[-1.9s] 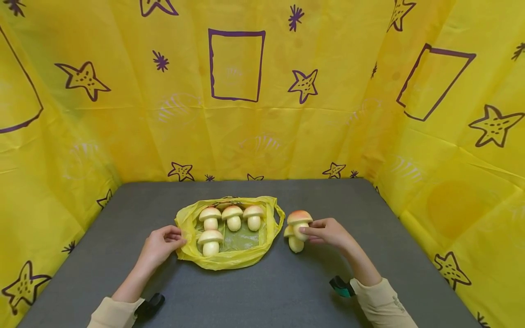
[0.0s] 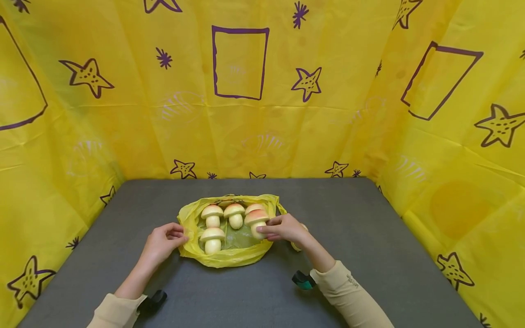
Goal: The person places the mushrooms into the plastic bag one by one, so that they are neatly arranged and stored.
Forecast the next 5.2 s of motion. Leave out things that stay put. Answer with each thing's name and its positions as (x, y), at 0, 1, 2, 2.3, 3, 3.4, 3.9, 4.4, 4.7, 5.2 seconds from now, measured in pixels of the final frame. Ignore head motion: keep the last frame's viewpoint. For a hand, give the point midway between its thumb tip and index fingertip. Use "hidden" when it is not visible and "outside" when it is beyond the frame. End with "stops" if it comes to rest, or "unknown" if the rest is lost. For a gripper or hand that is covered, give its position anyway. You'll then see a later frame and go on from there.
toy mushroom with orange-red cap: (258, 222) (239, 233) (238, 239) stops
right hand: (257, 232) (238, 242) (236, 250) (235, 249) (236, 249) (242, 244) (255, 235) (272, 229) (280, 229) (292, 228)

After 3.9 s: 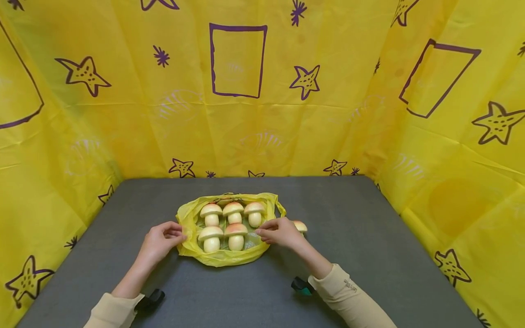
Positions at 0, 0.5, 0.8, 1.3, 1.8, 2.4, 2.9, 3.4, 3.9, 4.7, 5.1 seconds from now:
right hand: (254, 233) (271, 228) (279, 227) (290, 227) (302, 228) (305, 239) (297, 242) stops

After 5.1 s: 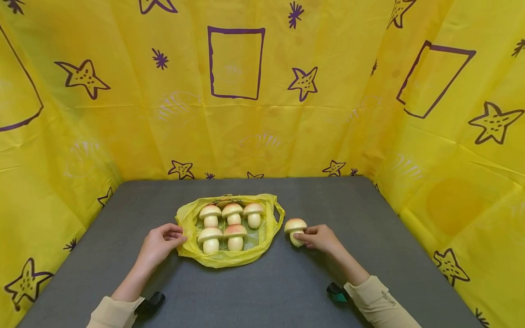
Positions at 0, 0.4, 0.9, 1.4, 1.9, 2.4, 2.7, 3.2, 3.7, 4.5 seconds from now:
toy mushroom with pale peach cap: (296, 231) (295, 230) (294, 227) (285, 223) (277, 222) (268, 221) (263, 221) (258, 222) (258, 226) hidden
right hand: (295, 240) (295, 239) (294, 237) (284, 231) (275, 230) (267, 231) (262, 231) (259, 233) (260, 236) unknown

